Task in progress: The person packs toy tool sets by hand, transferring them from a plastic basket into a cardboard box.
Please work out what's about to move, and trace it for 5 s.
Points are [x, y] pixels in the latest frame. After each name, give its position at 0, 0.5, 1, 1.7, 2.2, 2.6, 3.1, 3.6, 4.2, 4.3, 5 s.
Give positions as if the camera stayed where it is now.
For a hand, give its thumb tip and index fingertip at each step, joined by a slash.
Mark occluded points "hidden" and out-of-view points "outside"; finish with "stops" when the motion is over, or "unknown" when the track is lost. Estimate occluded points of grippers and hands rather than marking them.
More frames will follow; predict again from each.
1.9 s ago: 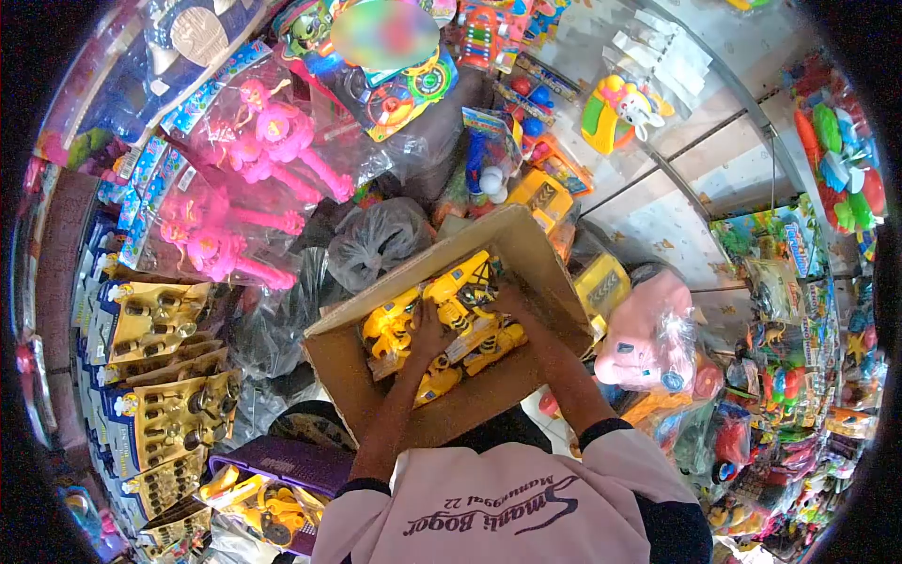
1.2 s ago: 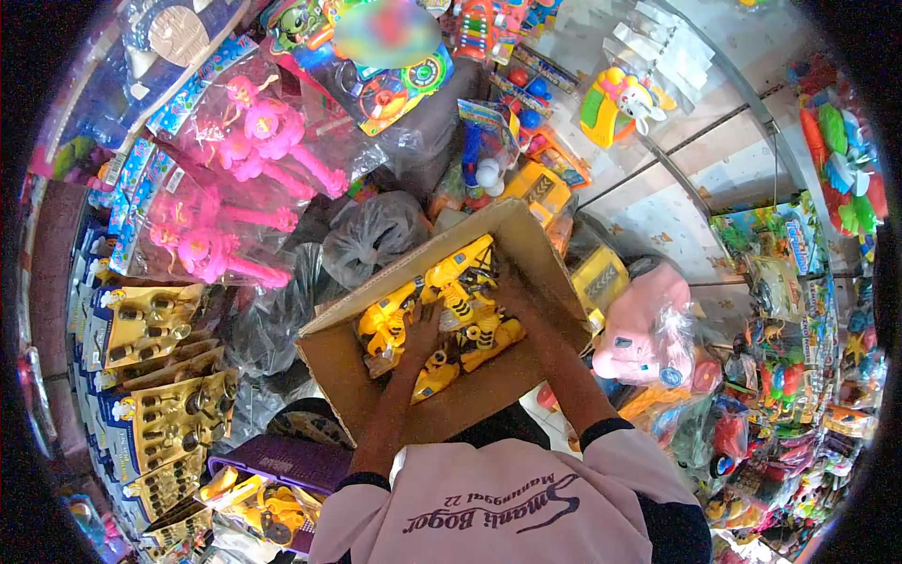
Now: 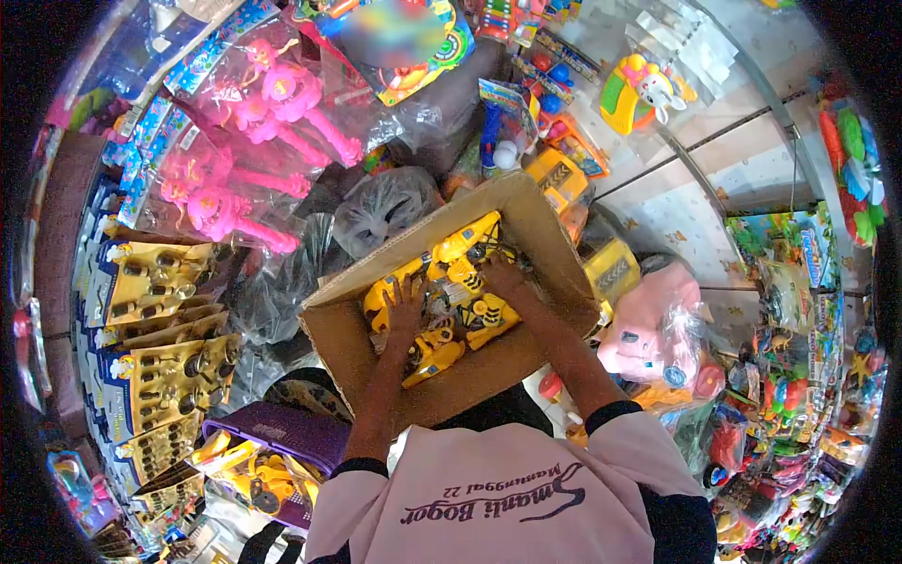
bagged yellow toy tool set with axe: [286, 482] [286, 482] [286, 482] [286, 482] [286, 482] [286, 482] [299, 494] [263, 511] [192, 473] [189, 470] [204, 485]
bagged yellow toy tool set with drill and goggles: [242, 468] [242, 468] [242, 468] [242, 468] [242, 468] [242, 468] [242, 468] [247, 471] [252, 475] [255, 474] [286, 509]
left hand: [428, 313]/[425, 279] [459, 375]/[460, 364] [474, 444]/[474, 435] [432, 463]/[431, 455] outside/[407, 561] [301, 550]/[299, 542] [298, 527]/[289, 502] [215, 504]/[218, 487] [163, 498]/[153, 479] [161, 496]/[152, 478] [175, 508]/[155, 489]
right hand: [485, 292]/[485, 267] [489, 317]/[496, 303] [499, 423]/[500, 419] [484, 490]/[485, 486] [437, 522]/[437, 513] [341, 555]/[348, 545] [309, 537]/[318, 536] [278, 559]/[275, 554] [249, 504]/[254, 484] [254, 504]/[256, 483] [303, 536]/[292, 527]

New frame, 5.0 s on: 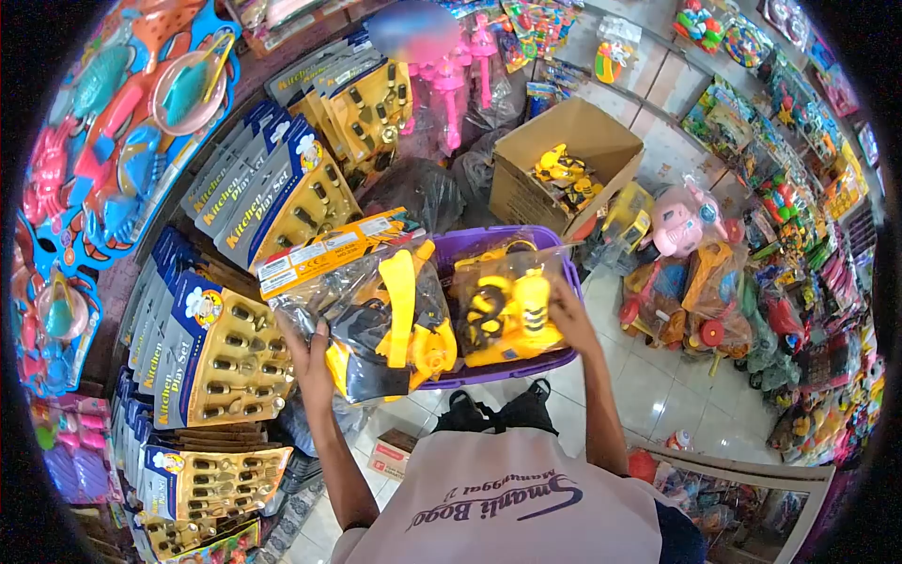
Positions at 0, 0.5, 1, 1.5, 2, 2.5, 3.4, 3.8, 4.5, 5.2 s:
bagged yellow toy tool set with axe: [374, 316] [524, 291] [607, 277] [620, 226] [601, 176] [579, 146] [528, 128] [532, 120] [533, 132] [548, 141]
bagged yellow toy tool set with drill and goggles: [510, 306] [644, 297] [675, 280] [675, 210] [644, 146] [619, 113] [592, 113] [575, 158] [569, 173] [605, 99]
left hand: [319, 328]/[279, 305] [505, 273]/[517, 266] [619, 239]/[615, 232] [637, 187]/[630, 188] [610, 135]/[604, 132] [584, 103]/[579, 103] [529, 100]/[523, 97] [530, 96]/[526, 92] [528, 107]/[526, 104] [543, 106]/[520, 93]
right hand: [549, 311]/[544, 276] [687, 285]/[688, 263] [700, 270]/[697, 240] [700, 199]/[698, 188] [640, 138]/[637, 120] [611, 106]/[607, 99] [586, 118]/[590, 117] [556, 160]/[556, 166] [554, 178]/[549, 180] [573, 104]/[565, 112]

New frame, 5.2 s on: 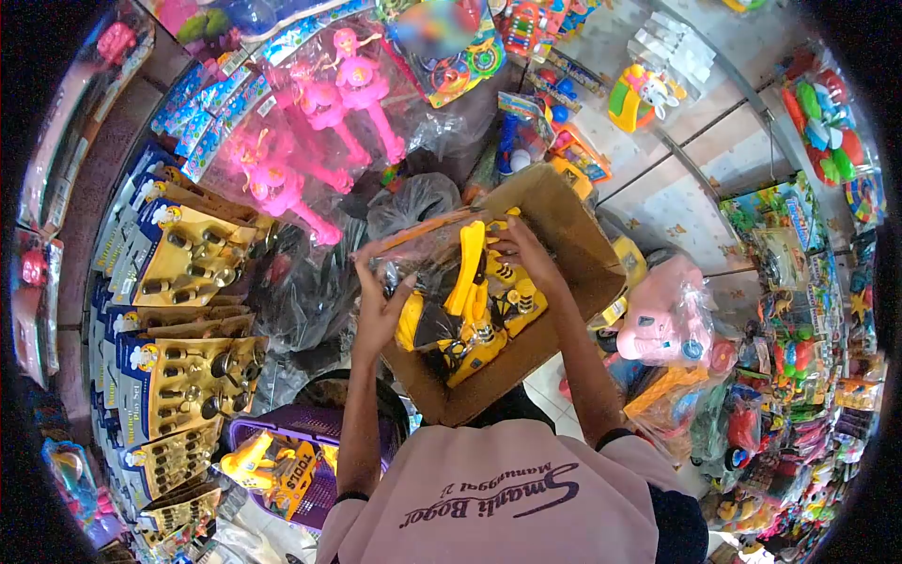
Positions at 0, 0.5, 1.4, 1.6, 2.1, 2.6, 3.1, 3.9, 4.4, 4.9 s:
bagged yellow toy tool set with axe: [444, 286] [473, 291] [499, 282] [477, 285] [445, 289] [445, 286] [443, 290] [444, 292] [440, 296] [435, 309]
left hand: [410, 278]/[373, 242] [447, 286]/[436, 265] [458, 286]/[446, 276] [452, 288]/[425, 266] [447, 315]/[428, 269] [456, 331]/[463, 283] unknown
right hand: [508, 224]/[497, 223] [516, 267]/[536, 210] [538, 288]/[535, 278] [502, 304]/[500, 298] [449, 312]/[449, 302] [469, 318]/[487, 326] [476, 340]/[488, 324] [481, 330]/[494, 294] [481, 326]/[491, 288] [505, 343]/[502, 315]

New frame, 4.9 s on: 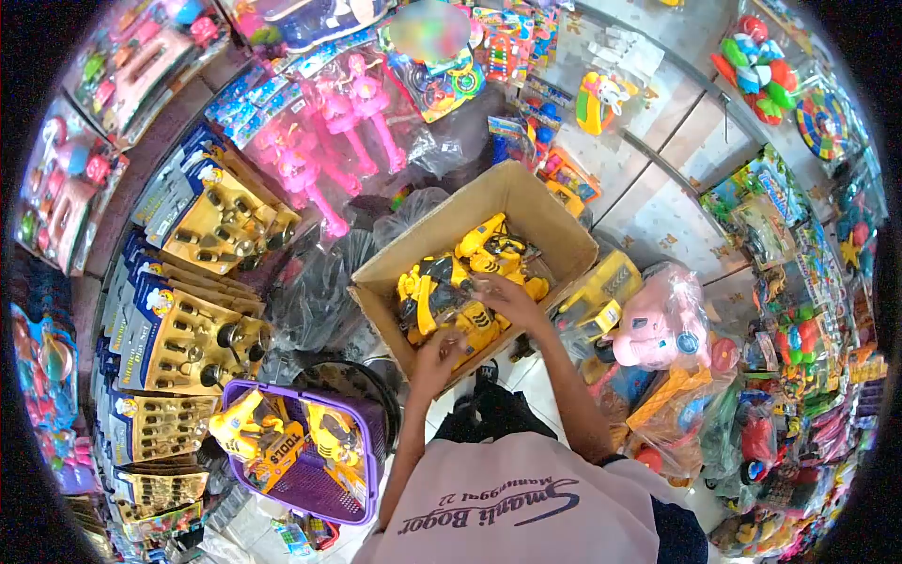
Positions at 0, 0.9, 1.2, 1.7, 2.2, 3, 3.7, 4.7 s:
bagged yellow toy tool set with TOOLS header: [335, 437] [335, 437] [335, 437] [335, 437] [335, 437] [330, 438] [265, 487] [198, 456]
left hand: [463, 346]/[460, 336] [442, 469]/[435, 465] [434, 496]/[428, 492] [375, 537]/[382, 531] [301, 493]/[297, 471] [323, 482]/[320, 448] [201, 478]/[210, 452] [157, 464]/[151, 459]
right hand: [479, 300]/[478, 280] [515, 478]/[516, 476] [498, 502]/[500, 499] [454, 495]/[458, 490] [343, 507]/[334, 493] [343, 487]/[340, 476] [265, 507]/[263, 502] [249, 488]/[257, 460]

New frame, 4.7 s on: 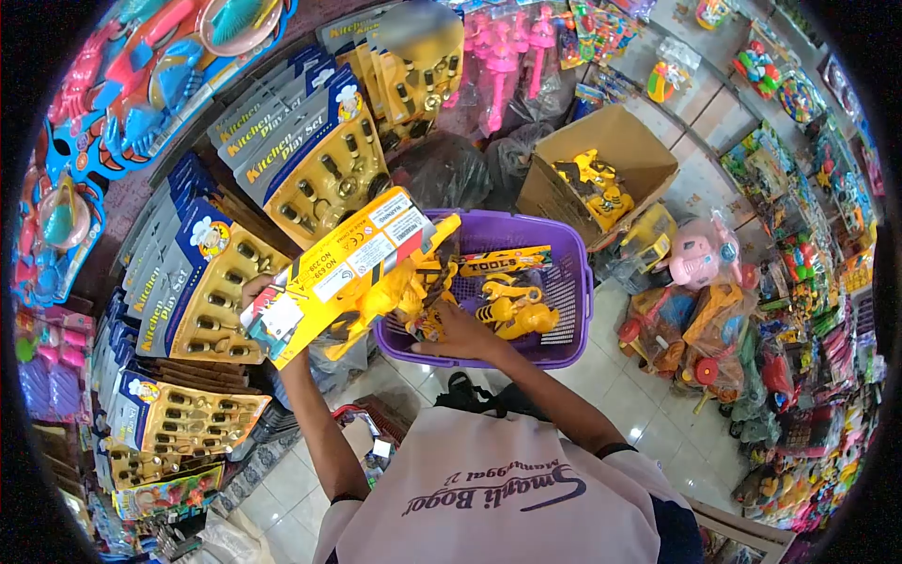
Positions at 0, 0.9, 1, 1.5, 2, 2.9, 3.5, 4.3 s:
bagged yellow toy tool set with TOOLS header: [366, 282] [373, 257] [373, 253] [500, 231] [667, 268] [671, 194] [645, 146] [593, 127]
bagged yellow toy tool set with circular saw: [427, 289] [475, 263] [494, 253] [673, 339] [715, 309] [695, 229] [669, 175] [664, 147]
left hand: [289, 285]/[274, 279] [283, 271]/[283, 258] [288, 268]/[287, 255] [436, 225]/[435, 208] [710, 242]/[700, 246] [679, 178]/[673, 169] [644, 119]/[636, 115] [587, 95]/[580, 99]
right hand: [423, 344]/[436, 305] [550, 275]/[560, 267] [578, 266]/[590, 260] [703, 278]/[725, 269] [743, 276]/[758, 248] [727, 198]/[735, 187] [686, 148]/[683, 137] [676, 129]/[672, 119]

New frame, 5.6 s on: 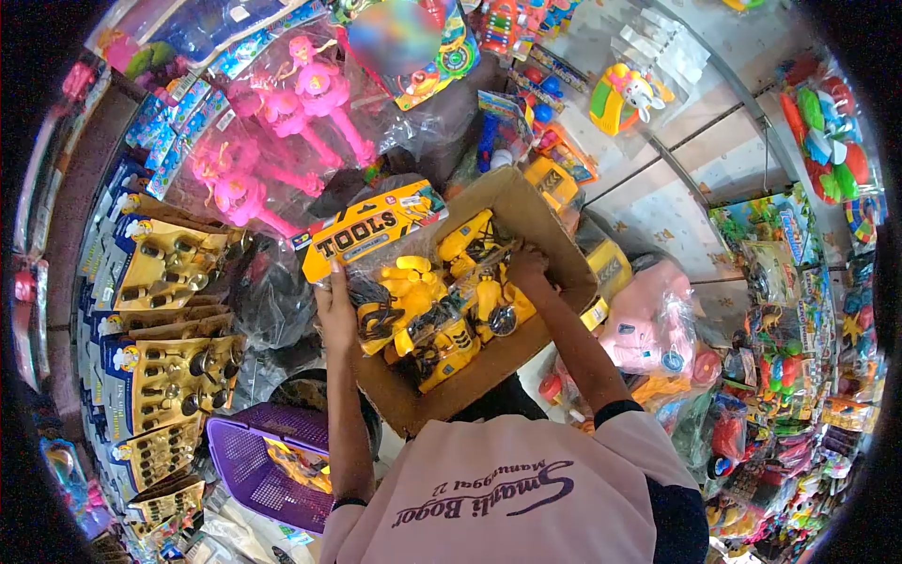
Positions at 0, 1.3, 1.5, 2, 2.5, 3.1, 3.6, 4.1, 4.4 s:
bagged yellow toy tool set with TOOLS header: [392, 279] [404, 274] [411, 271] [424, 273] [464, 268] [504, 263] [510, 285] [515, 273] [519, 268]
bagged yellow toy tool set with circular saw: [502, 296] [507, 293] [508, 294] [502, 308] [519, 318] stops
left hand: [334, 265]/[339, 254] [355, 259]/[367, 258] [361, 257]/[370, 254] [373, 258]/[383, 253] [426, 254]/[434, 245] [474, 271]/[467, 252] [478, 279]/[481, 258] [475, 281]/[460, 250] [475, 272]/[468, 261]
right hand: [502, 268]/[521, 241] [464, 284]/[470, 274] [467, 283]/[472, 273] [492, 299]/[494, 274] [527, 250]/[511, 231] [553, 256]/[546, 220] [550, 252]/[548, 222] [557, 245]/[554, 215] [585, 222]/[570, 210]

